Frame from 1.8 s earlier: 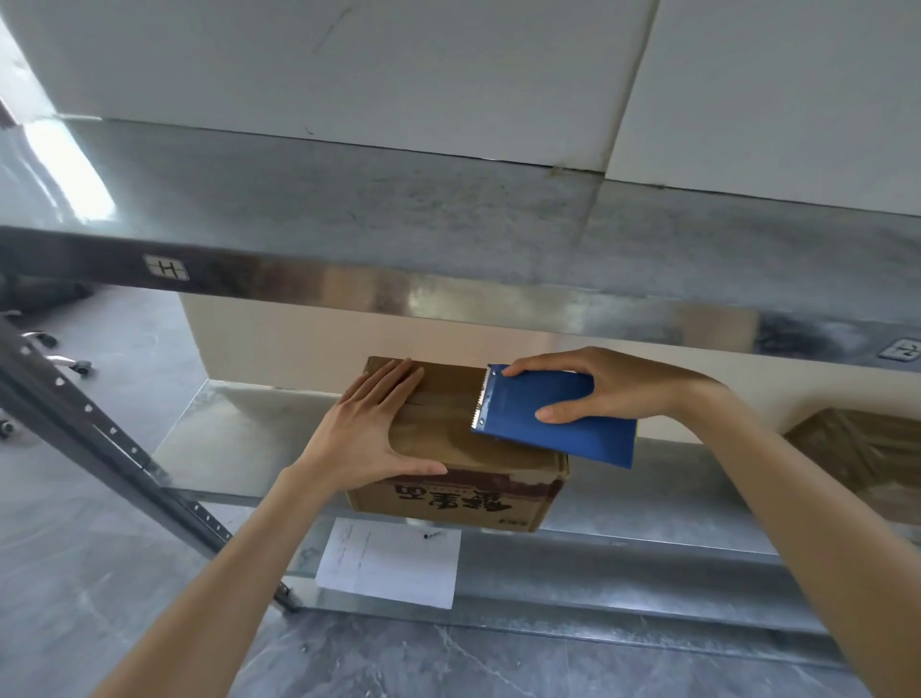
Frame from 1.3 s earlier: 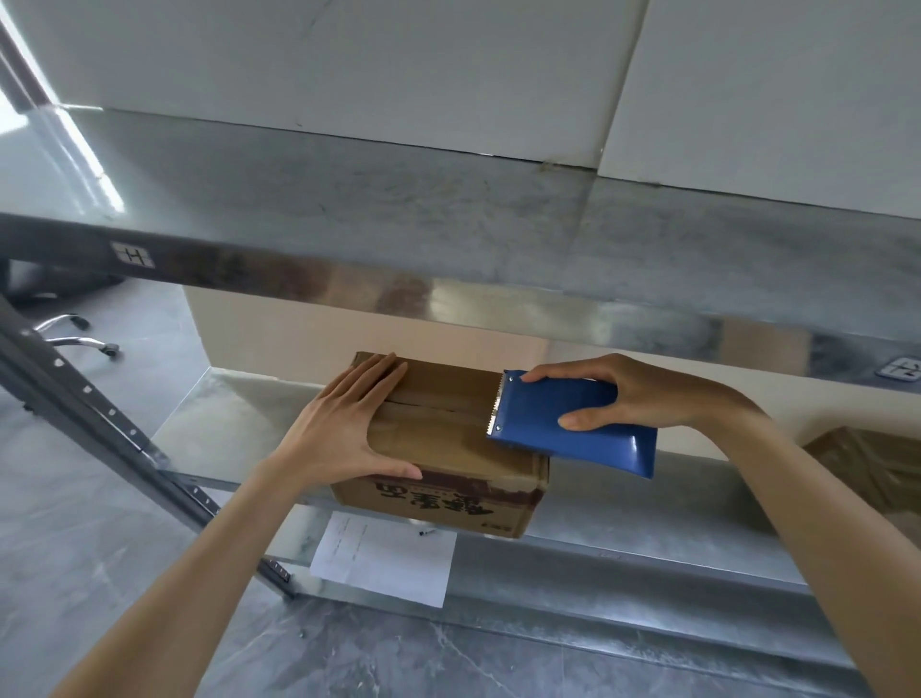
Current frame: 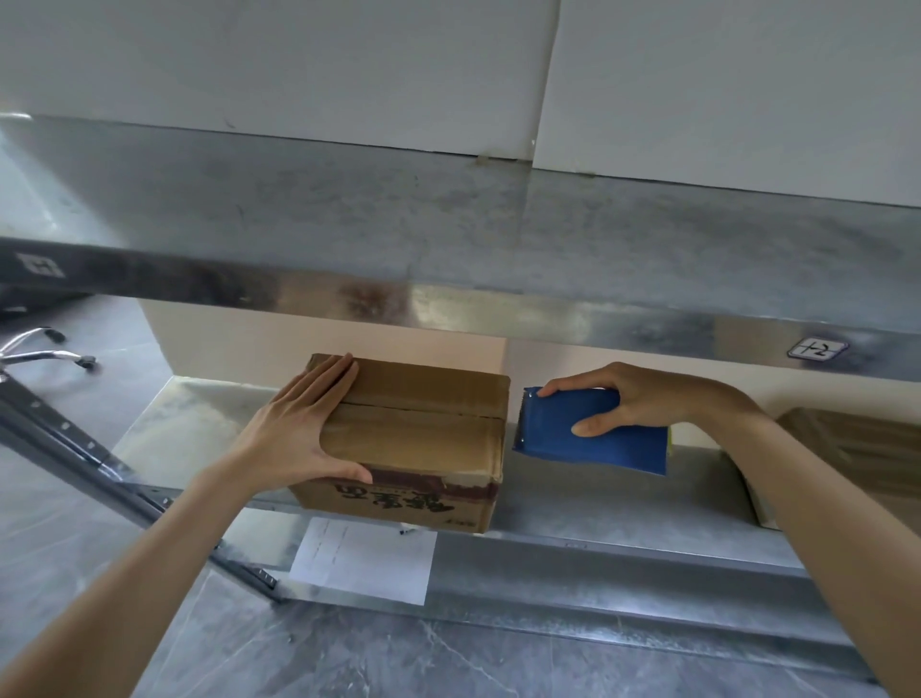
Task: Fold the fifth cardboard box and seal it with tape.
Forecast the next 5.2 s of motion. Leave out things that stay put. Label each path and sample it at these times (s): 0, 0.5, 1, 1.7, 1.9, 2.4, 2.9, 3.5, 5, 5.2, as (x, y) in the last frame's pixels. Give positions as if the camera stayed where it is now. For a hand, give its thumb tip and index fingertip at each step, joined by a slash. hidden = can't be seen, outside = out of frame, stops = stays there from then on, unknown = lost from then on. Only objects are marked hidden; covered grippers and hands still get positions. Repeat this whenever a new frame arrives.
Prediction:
brown printed cardboard box: (404, 439) (399, 441) (398, 441) (392, 440) stops
blue tape dispenser: (593, 427) (548, 446) (535, 451) (484, 442) stops
left hand: (372, 473)/(355, 354) (375, 470)/(353, 355) (376, 469)/(351, 355) (360, 466)/(353, 361) (360, 465)/(352, 361) (366, 461)/(373, 373) (364, 458)/(382, 387) (367, 461)/(368, 371) (369, 455)/(371, 369) (368, 468)/(384, 389)
right hand: (569, 427)/(539, 391) (524, 440)/(508, 397) (516, 463)/(525, 411) (462, 386)/(475, 343) (442, 393)/(457, 350) (417, 430)/(406, 378) (417, 434)/(398, 396) (418, 427)/(404, 386) (413, 439)/(407, 380) (415, 440)/(401, 393)

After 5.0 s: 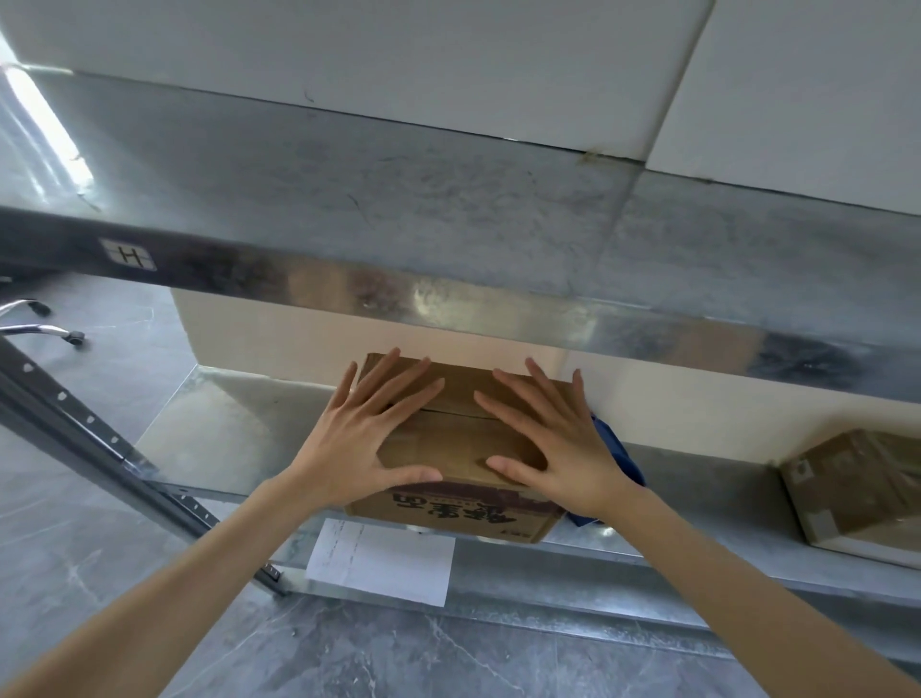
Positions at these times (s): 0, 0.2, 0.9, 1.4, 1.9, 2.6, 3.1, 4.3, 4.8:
brown printed cardboard box: (456, 446) (461, 446) (458, 447) (460, 447) (457, 448) (455, 453) (459, 454) (472, 460) (472, 461)
blue tape dispenser: (612, 463) (612, 463) (612, 463) (612, 463) (612, 463) (612, 463) (612, 463) (634, 496) (624, 486)
left hand: (443, 469)/(442, 375) (441, 482)/(452, 396) (422, 411)/(378, 350) (418, 412)/(389, 357) (408, 403)/(391, 362) (398, 409)/(380, 373) (397, 448)/(374, 406) (463, 457)/(412, 419) (461, 458)/(413, 418)
right hand: (489, 453)/(481, 389) (490, 454)/(471, 402) (509, 418)/(557, 361) (530, 409)/(539, 382) (539, 403)/(540, 383) (536, 404)/(544, 377) (552, 402)/(545, 382) (593, 457)/(586, 433) (583, 480)/(583, 430)

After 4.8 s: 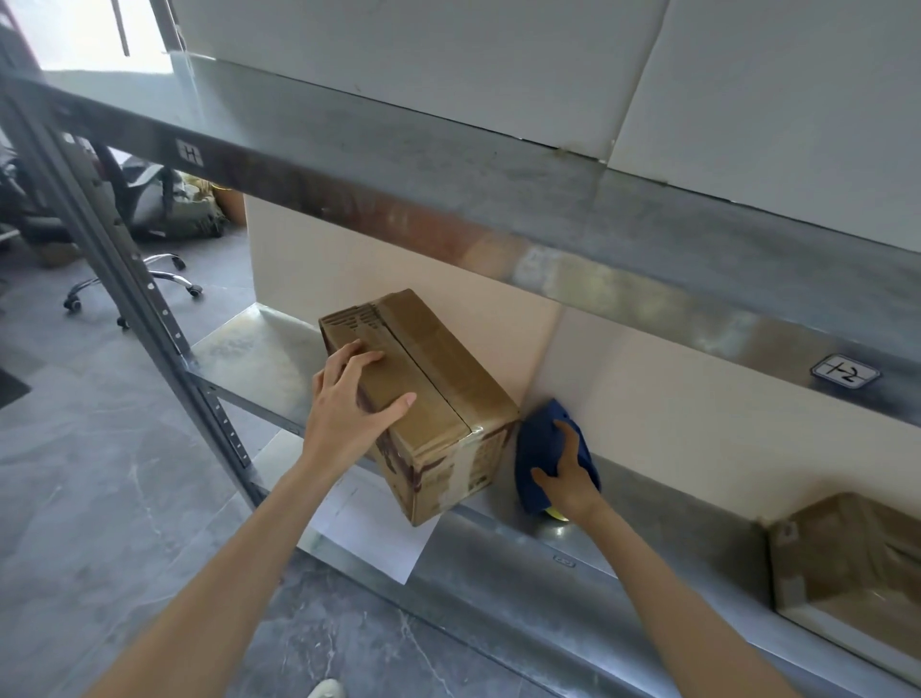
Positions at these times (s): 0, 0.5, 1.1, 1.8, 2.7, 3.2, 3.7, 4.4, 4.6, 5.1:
brown printed cardboard box: (422, 402) (418, 402) (418, 406) (396, 410) (396, 410) (396, 410) (396, 410) (409, 406) stops
blue tape dispenser: (551, 459) (552, 458) (586, 425) (455, 490) (448, 510) (535, 508) (597, 510) (578, 498) (576, 496) (571, 489)
left hand: (411, 394)/(382, 353) (406, 391)/(379, 350) (407, 411)/(396, 376) (381, 426)/(425, 400) (382, 434)/(408, 418) (362, 424)/(362, 400) (381, 461)/(390, 440) (383, 454)/(400, 423) stops
right hand: (539, 470)/(553, 426) (547, 462)/(557, 416) (570, 415)/(580, 375) (454, 492)/(428, 429) (449, 524)/(417, 446) (522, 510)/(483, 446) (571, 511)/(538, 450) (561, 505)/(531, 446) (559, 505)/(528, 445) (558, 498)/(527, 437)

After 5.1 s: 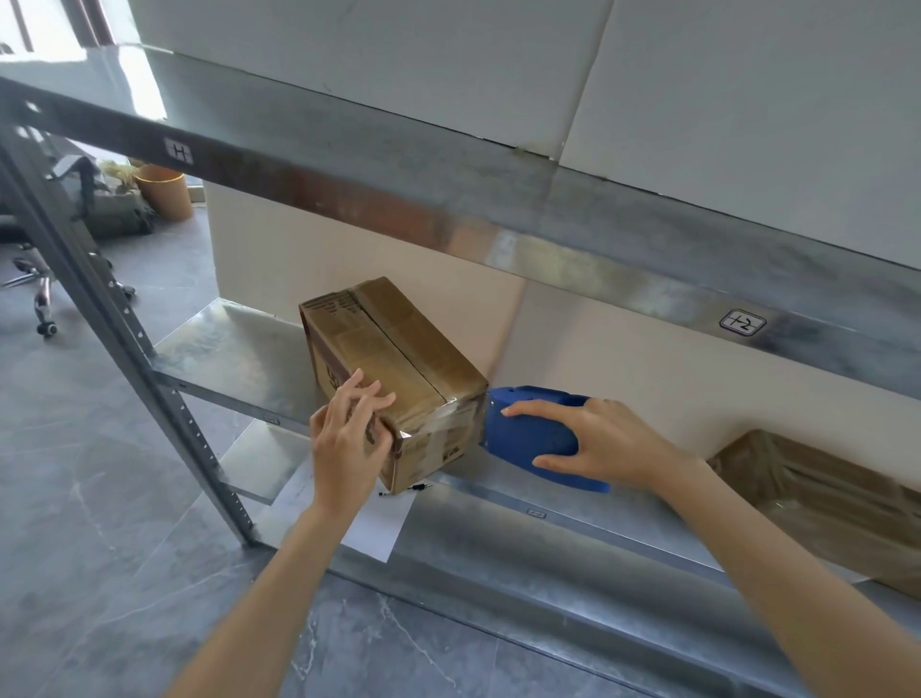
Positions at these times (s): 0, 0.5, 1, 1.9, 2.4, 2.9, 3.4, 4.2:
brown printed cardboard box: (394, 380) (395, 379) (394, 377) (370, 387) (377, 385) stops
blue tape dispenser: (545, 436) (546, 433) (546, 426) (493, 431) (534, 424) (554, 421) (528, 409) (489, 423)
left hand: (377, 427)/(387, 403) (375, 417)/(385, 401) (410, 447)/(391, 401) (364, 448)/(344, 390) stops
right hand: (533, 449)/(504, 400) (534, 448)/(508, 398) (538, 447)/(505, 394) (477, 437)/(438, 391) (521, 431)/(481, 395) (538, 430)/(501, 393) (511, 414)/(478, 375) (485, 435)/(470, 386)

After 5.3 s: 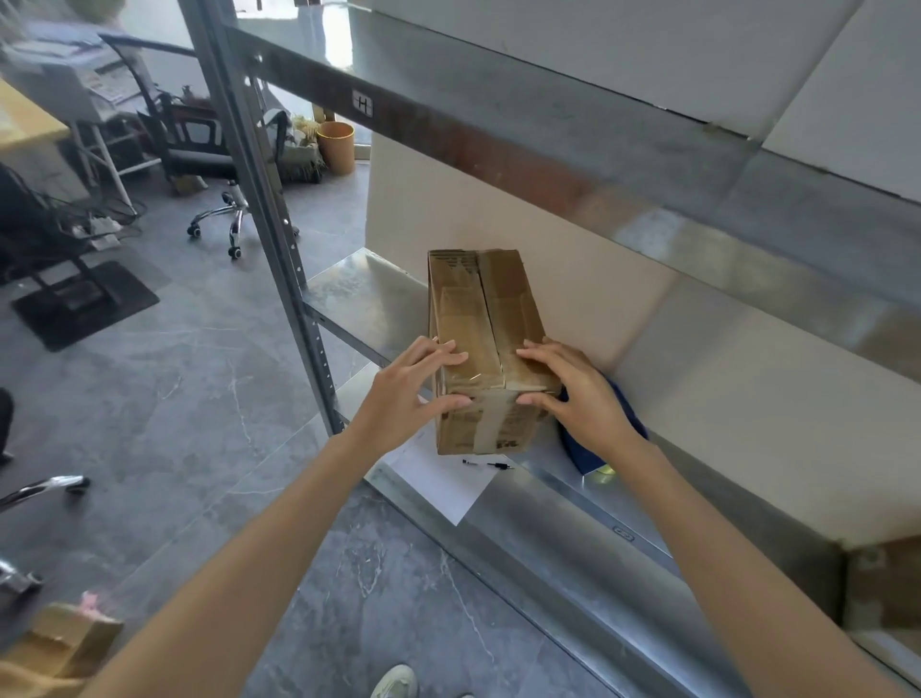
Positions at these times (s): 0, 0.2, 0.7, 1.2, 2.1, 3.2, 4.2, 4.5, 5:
brown printed cardboard box: (488, 353) (487, 352) (485, 350) (488, 352) (489, 353) (493, 356) (488, 354) (480, 357) (441, 334)
left hand: (469, 400)/(462, 357) (477, 398)/(464, 355) (478, 377)/(467, 357) (458, 368)/(464, 353) (449, 369)/(462, 353) (453, 369)/(465, 354) (488, 391)/(463, 353) (465, 401)/(452, 357) (381, 333)/(379, 304)
right hand: (518, 396)/(519, 348) (513, 394)/(518, 350) (504, 377)/(520, 360) (524, 367)/(519, 353) (548, 364)/(533, 335) (539, 362)/(527, 344) (502, 389)/(514, 350) (499, 407)/(504, 357) (433, 383)/(432, 340)

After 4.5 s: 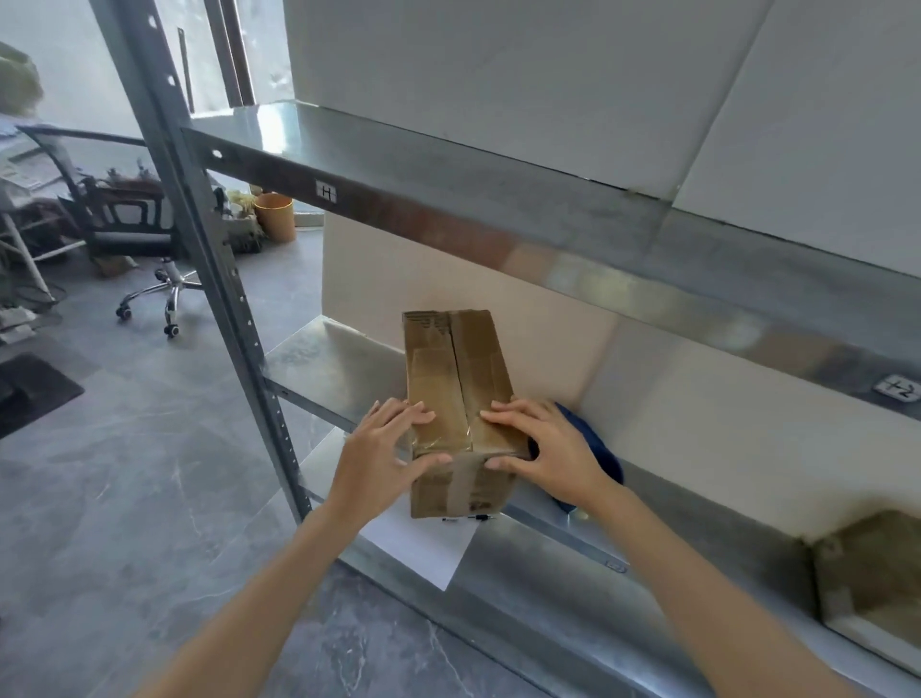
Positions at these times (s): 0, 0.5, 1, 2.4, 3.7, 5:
brown printed cardboard box: (459, 412) (418, 393) (396, 389) (431, 379) (475, 399) (468, 404)
blue tape dispenser: (589, 453) (589, 453) (589, 453) (589, 453) (573, 455) (612, 430)
left hand: (452, 458)/(432, 415) (357, 400)/(352, 372) (356, 404)/(330, 346) (435, 372)/(410, 340) (473, 444)/(460, 400) (473, 444)/(461, 400)
right hand: (485, 458)/(481, 409) (415, 443)/(410, 401) (417, 412)/(421, 362) (496, 417)/(516, 359) (559, 471)/(568, 420) (600, 448)/(586, 400)

